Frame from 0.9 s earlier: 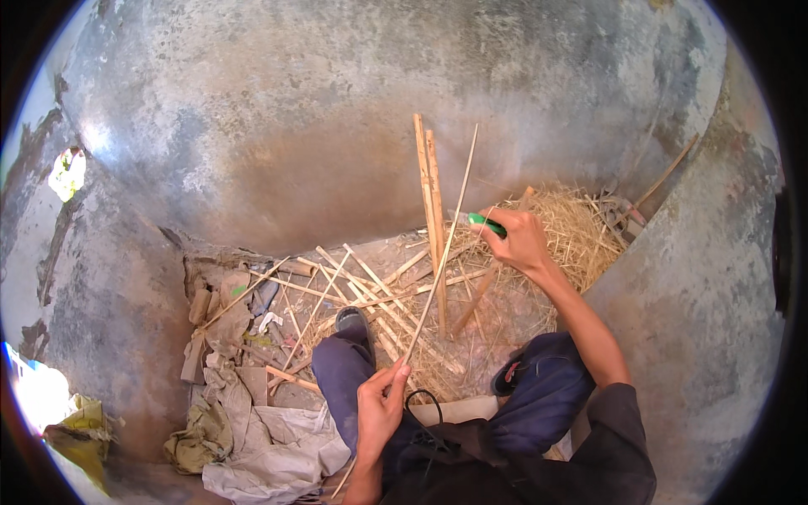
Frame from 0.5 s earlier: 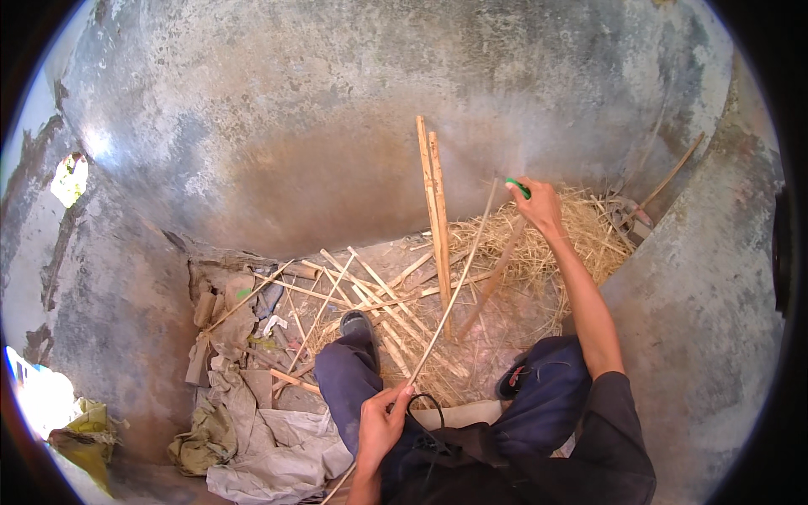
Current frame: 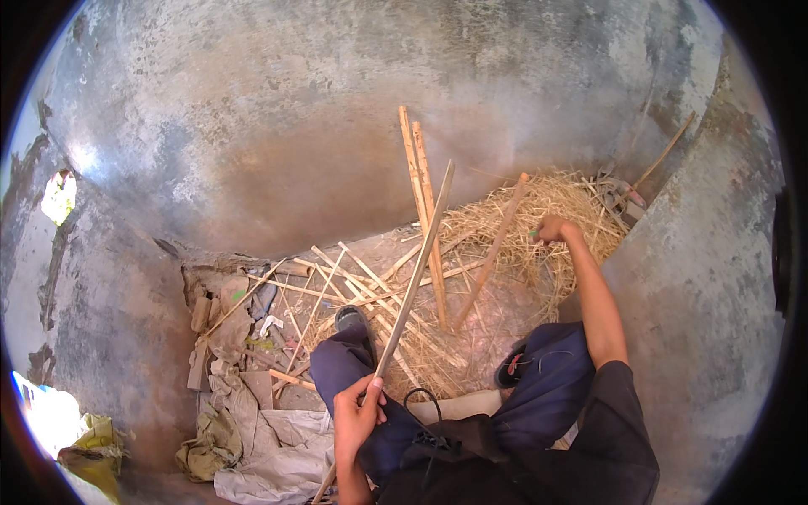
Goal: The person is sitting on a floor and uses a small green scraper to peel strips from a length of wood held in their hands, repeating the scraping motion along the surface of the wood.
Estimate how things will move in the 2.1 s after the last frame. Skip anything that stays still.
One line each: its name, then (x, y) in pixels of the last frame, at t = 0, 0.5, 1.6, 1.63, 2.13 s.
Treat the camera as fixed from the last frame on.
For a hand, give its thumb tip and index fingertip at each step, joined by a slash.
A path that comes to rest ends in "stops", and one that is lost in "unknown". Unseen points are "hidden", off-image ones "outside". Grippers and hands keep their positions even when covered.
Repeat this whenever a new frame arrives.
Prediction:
green-handled scraper: (543, 229) (473, 233) (482, 271) (484, 267) (423, 326)
long thin wood strip: (396, 332) (414, 319) (413, 288) (411, 284) (423, 264)
left hand: (381, 380)/(386, 377) (391, 381)/(386, 365) (375, 361)/(390, 359) (375, 361)/(391, 358) (398, 353)/(397, 336)
right hand: (532, 237)/(541, 235) (467, 247)/(453, 225) (456, 270)/(455, 244) (457, 272)/(459, 243) (416, 340)/(427, 319)

